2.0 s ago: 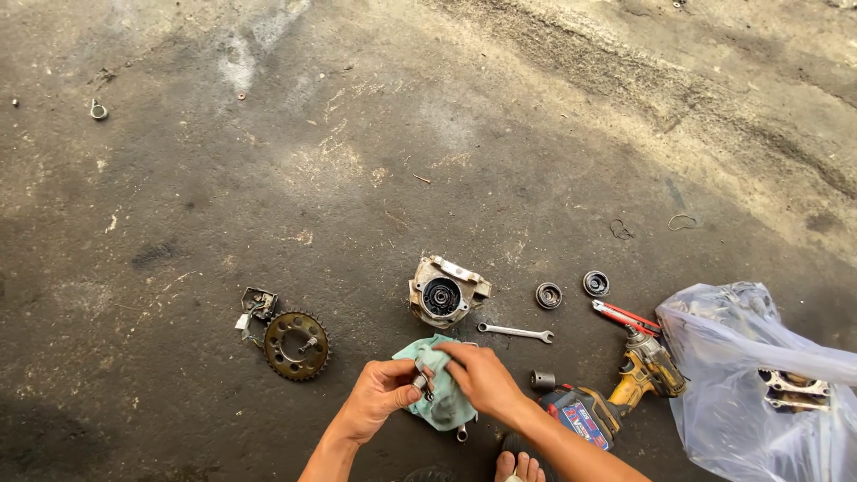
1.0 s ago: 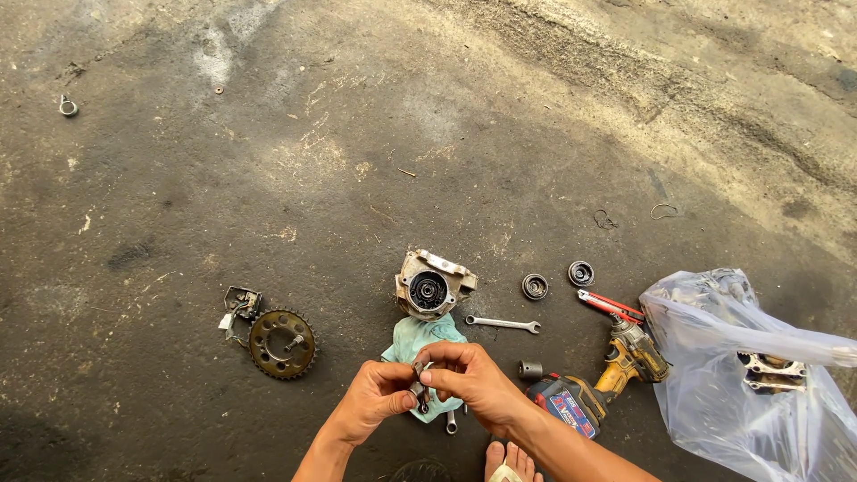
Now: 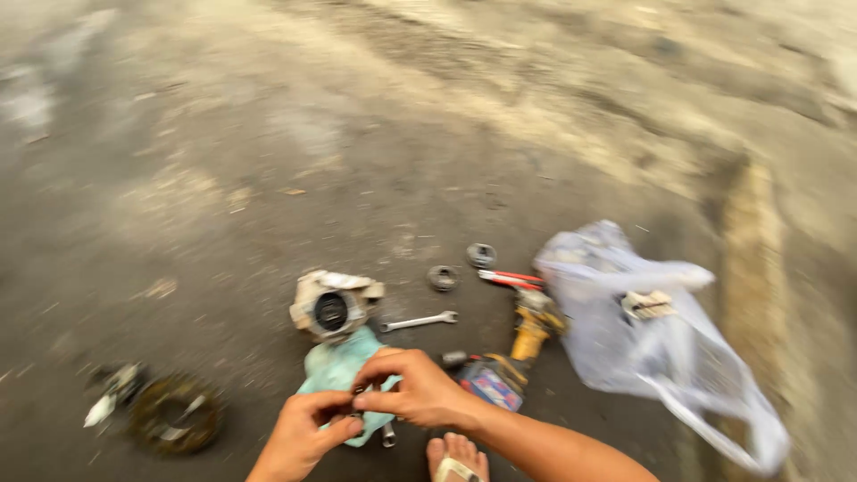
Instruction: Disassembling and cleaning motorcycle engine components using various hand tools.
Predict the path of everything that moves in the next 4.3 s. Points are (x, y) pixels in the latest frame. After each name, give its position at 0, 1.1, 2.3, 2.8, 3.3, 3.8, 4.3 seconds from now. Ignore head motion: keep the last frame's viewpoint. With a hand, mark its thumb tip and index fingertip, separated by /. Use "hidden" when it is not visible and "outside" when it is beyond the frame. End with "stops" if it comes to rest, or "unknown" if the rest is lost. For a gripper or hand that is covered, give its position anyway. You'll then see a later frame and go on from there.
finned metal cylinder head: (335, 304) (335, 304) (331, 331) (273, 416) (298, 377) (338, 294) (352, 256)
left hand: (356, 428)/(360, 410) (331, 368)/(285, 331) (348, 361)/(328, 318) (275, 399)/(234, 374) (294, 411)/(287, 359) (334, 333)/(322, 273) (325, 299)/(336, 224)
right hand: (362, 404)/(357, 393) (482, 358)/(483, 342) (417, 355)/(410, 345) (419, 361)/(413, 349) (352, 388)/(346, 330) (344, 320)/(343, 270) (353, 300)/(369, 220)

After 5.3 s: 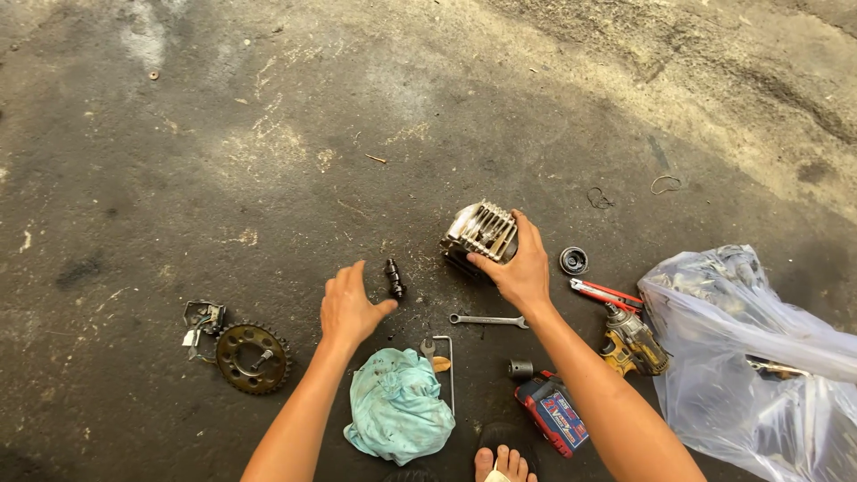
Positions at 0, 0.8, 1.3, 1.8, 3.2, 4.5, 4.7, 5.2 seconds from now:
finned metal cylinder head: (479, 238) (483, 241) (483, 241) (483, 241) (458, 263) (415, 278) stops
teal cloth rag: (399, 406) (399, 406) (399, 406) (399, 406) (399, 406) (423, 369) (443, 361) (414, 374)
dark camshaft: (395, 280) (454, 314) (615, 360) (772, 406) stops
left hand: (391, 307)/(361, 265) (469, 354)/(472, 288) (705, 419)/(727, 386) (458, 284)/(438, 232) (459, 267)/(427, 230) (469, 406)/(460, 352) (480, 417)/(472, 365) (428, 411)/(418, 337)
right hand: (467, 259)/(512, 214) (474, 270)/(526, 236) (510, 313)/(536, 285) (520, 305)/(536, 274) (534, 312)/(539, 290) (468, 349)/(449, 356) (464, 354)/(453, 343) (444, 368)/(416, 376)

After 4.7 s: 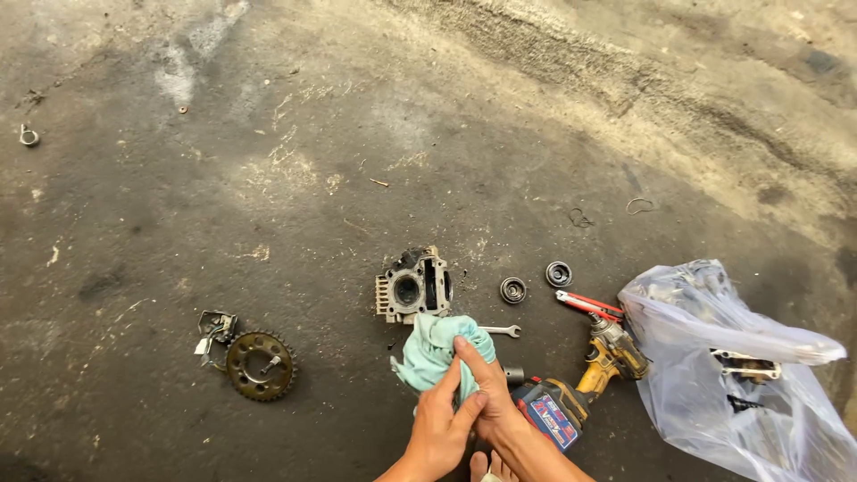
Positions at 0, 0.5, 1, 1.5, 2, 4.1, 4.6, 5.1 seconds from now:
teal cloth rag: (442, 355) (414, 372) (344, 435) (344, 435) (344, 435) hidden hidden hidden
toothed chain sprocket: (261, 366) (261, 366) (261, 366) (261, 366) (253, 363) hidden hidden outside
silver combination wrench: (494, 329) (494, 329) (494, 329) (494, 329) (494, 329) hidden hidden outside
long silver combination wrench: (433, 362) (433, 362) (433, 362) (425, 396) (430, 408) hidden hidden outside
L-shaped hex key: (452, 371) (452, 371) (452, 371) (452, 371) (478, 363) hidden hidden hidden
left hand: (480, 399)/(470, 354) (429, 401)/(419, 331) (305, 389)/(286, 386) (230, 376)/(220, 379) (250, 356)/(266, 363) unknown
right hand: (462, 345)/(450, 338) (443, 360)/(417, 370) (475, 368)/(474, 352) (432, 404)/(428, 398) (441, 401)/(447, 394) unknown

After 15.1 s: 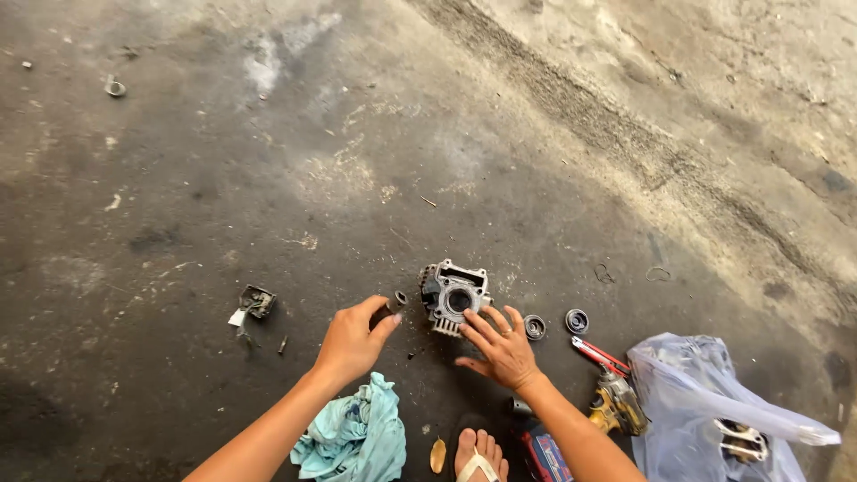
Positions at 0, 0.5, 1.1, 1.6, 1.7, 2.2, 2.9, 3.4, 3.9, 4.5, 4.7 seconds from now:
finned metal cylinder head: (455, 297) (449, 287) (445, 281) (446, 289) (455, 293) (484, 308) (454, 304) (461, 301) (461, 300) (480, 317) (470, 320)
long dark metal socket: (390, 307) (370, 301) (379, 306) (371, 303) (374, 299) (425, 307) hidden hidden hidden (388, 327) (386, 319)
left hand: (395, 324)/(392, 313) (373, 313)/(372, 304) (376, 318)/(376, 312) (372, 315)/(372, 308) (375, 314)/(376, 310) (411, 321)/(420, 307) (419, 323)/(430, 303) (428, 307)/(435, 282) (419, 318)/(430, 290) (376, 340)/(372, 343) (369, 334)/(369, 337)
right hand: (460, 353)/(462, 325) (445, 309)/(442, 294) (431, 302)/(430, 272) (439, 295)/(442, 265) (455, 288)/(463, 266) (490, 308)/(492, 278) (438, 336)/(439, 301) (436, 329)/(438, 293) (444, 335)/(445, 295) (479, 318)/(491, 293) (468, 327)/(479, 301)

